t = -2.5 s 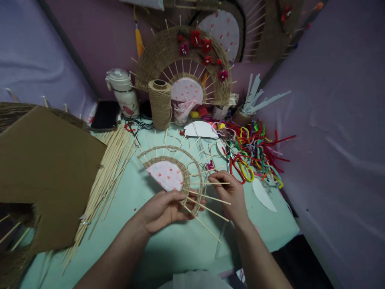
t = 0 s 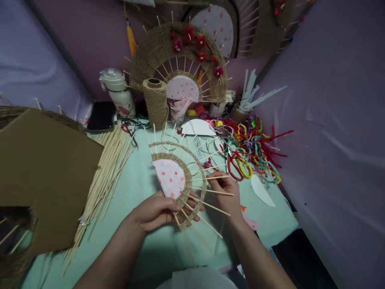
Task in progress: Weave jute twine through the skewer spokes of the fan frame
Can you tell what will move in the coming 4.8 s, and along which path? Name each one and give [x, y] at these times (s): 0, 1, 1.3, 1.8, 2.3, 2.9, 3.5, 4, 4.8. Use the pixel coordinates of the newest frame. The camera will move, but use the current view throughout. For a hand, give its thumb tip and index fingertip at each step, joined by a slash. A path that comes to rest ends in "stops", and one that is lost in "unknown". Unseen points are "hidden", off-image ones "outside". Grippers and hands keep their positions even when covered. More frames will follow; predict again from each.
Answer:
semicircular skewer fan frame with polka-dot center: [181, 172] [179, 171] [181, 172] [181, 171] [179, 170] [187, 177] [189, 186] [186, 186] [166, 186]
strand of jute twine: [208, 177] [204, 179] [204, 180] [212, 182] [224, 178] [215, 172] [216, 182] [219, 183] [214, 185]
left hand: [181, 208]/[195, 197] [181, 207]/[193, 189] [178, 209]/[193, 186] [182, 204]/[193, 192] [181, 201]/[191, 188] [182, 212]/[198, 189] [179, 217]/[197, 204] [177, 206]/[191, 200] [149, 207]/[162, 200]
right hand: [209, 176]/[209, 179] [204, 179]/[204, 183] [204, 179]/[205, 182] [215, 178]/[217, 183] [228, 179]/[228, 176] [217, 172]/[216, 177] [217, 177]/[221, 185] [224, 181]/[223, 188] [218, 182]/[218, 185]

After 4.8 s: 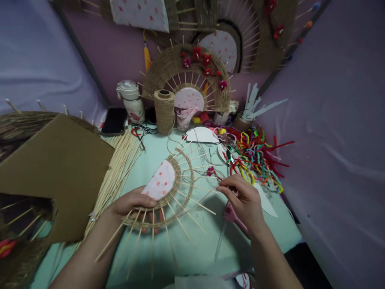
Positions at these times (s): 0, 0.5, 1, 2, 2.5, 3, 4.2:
semicircular skewer fan frame with polka-dot center: [171, 187] [181, 192] [181, 194] [201, 192] [202, 196] [199, 191] [198, 200]
strand of jute twine: [216, 189] [205, 181] [209, 183] [224, 171] [223, 173] [239, 164] [242, 164]
left hand: [155, 205]/[167, 201] [164, 214]/[177, 210] [161, 203]/[182, 191] [188, 176]/[210, 168] [189, 180]/[212, 176] [190, 170]/[211, 166] [190, 179]/[215, 176]
right hand: [220, 186]/[220, 189] [207, 184]/[208, 185] [211, 185]/[218, 191] [224, 172]/[230, 177] [221, 177]/[226, 178] [244, 166]/[243, 164] [247, 165]/[245, 161]

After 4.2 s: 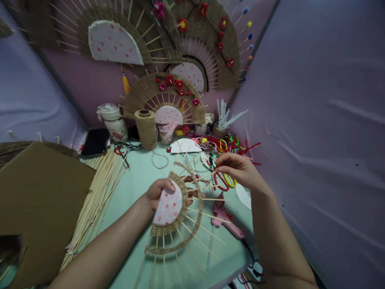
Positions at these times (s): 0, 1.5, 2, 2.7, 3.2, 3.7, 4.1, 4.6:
semicircular skewer fan frame with polka-dot center: [181, 209] [182, 214] [181, 217] [182, 207] [174, 214] [171, 217] [172, 218] [174, 221]
strand of jute twine: [214, 169] [207, 163] [201, 156] [181, 163] [182, 164] [189, 163] [191, 152] [175, 164]
left hand: [172, 189]/[195, 183] [177, 187]/[196, 187] [177, 190]/[200, 188] [180, 171]/[187, 174] [183, 177]/[189, 178] [182, 181]/[187, 177] [183, 183]/[189, 180] [189, 183]/[189, 188]
right hand: [218, 169]/[217, 166] [210, 164]/[208, 157] [204, 156]/[204, 153] [180, 163]/[182, 167] [183, 165]/[184, 168] [192, 162]/[192, 164] [195, 149]/[193, 153] [175, 165]/[177, 166]

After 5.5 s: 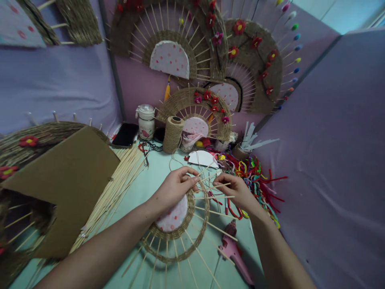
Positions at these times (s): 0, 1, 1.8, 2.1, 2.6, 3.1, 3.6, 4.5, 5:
semicircular skewer fan frame with polka-dot center: [185, 218] [181, 213] [189, 217] [185, 220] [186, 220] [186, 219] [189, 214] stops
strand of jute twine: [212, 184] [219, 177] [209, 184] [206, 185] [212, 175] [218, 176] [209, 187] [210, 182] [209, 182]
right hand: [214, 184]/[215, 188] [224, 176]/[222, 178] [233, 173]/[210, 186] [227, 173]/[205, 186] [231, 167]/[213, 174] [239, 172]/[224, 172] [231, 177]/[211, 188] [211, 178]/[208, 186] [210, 179]/[206, 187]

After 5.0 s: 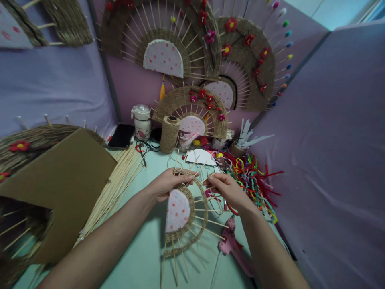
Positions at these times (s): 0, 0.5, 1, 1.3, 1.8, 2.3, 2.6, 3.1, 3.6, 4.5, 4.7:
semicircular skewer fan frame with polka-dot center: [189, 211] [187, 209] [187, 207] [187, 205] [189, 203] [190, 200] [192, 201] [191, 202] [188, 195] [193, 188] [196, 180]
strand of jute twine: [206, 180] [211, 179] [216, 176] [220, 175] [212, 188] [210, 186] [211, 183] [214, 180] [223, 177] [217, 181] [219, 177]
left hand: [195, 179]/[198, 175] [193, 175]/[194, 173] [191, 173]/[193, 172] [189, 172]/[191, 170] [187, 167]/[190, 165] [184, 166]/[189, 163] [184, 165]/[190, 164] [182, 163]/[189, 166] [175, 157]/[183, 158] [177, 156]/[183, 156] [184, 164]/[187, 164]
right hand: [207, 177]/[204, 185] [220, 172]/[212, 181] [228, 174]/[220, 177] [236, 173]/[224, 175] [233, 175]/[215, 188] [217, 182]/[211, 187] [218, 181]/[212, 184] [223, 178]/[215, 182] [235, 175]/[226, 179] [219, 174]/[216, 185] [223, 170]/[220, 180]

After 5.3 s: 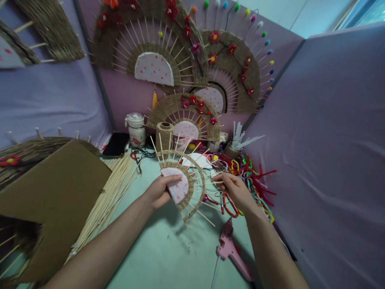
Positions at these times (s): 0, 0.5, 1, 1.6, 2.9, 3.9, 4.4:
semicircular skewer fan frame with polka-dot center: [186, 180] [179, 175] [178, 173] [181, 175] [174, 169] [163, 161] [168, 163]
strand of jute twine: [212, 179] [221, 175] [214, 179] [203, 188] [199, 192] [199, 189] [197, 194]
left hand: [182, 177]/[182, 174] [175, 171]/[174, 168] [172, 168]/[172, 165] [176, 170]/[176, 166] [173, 179]/[183, 160] [165, 171]/[169, 151] [168, 168]/[176, 155]
right hand: [222, 174]/[213, 180] [228, 172]/[221, 176] [229, 177]/[216, 180] [209, 180]/[205, 190] [222, 182]/[194, 192] [219, 190]/[203, 191] [223, 193]/[200, 193]

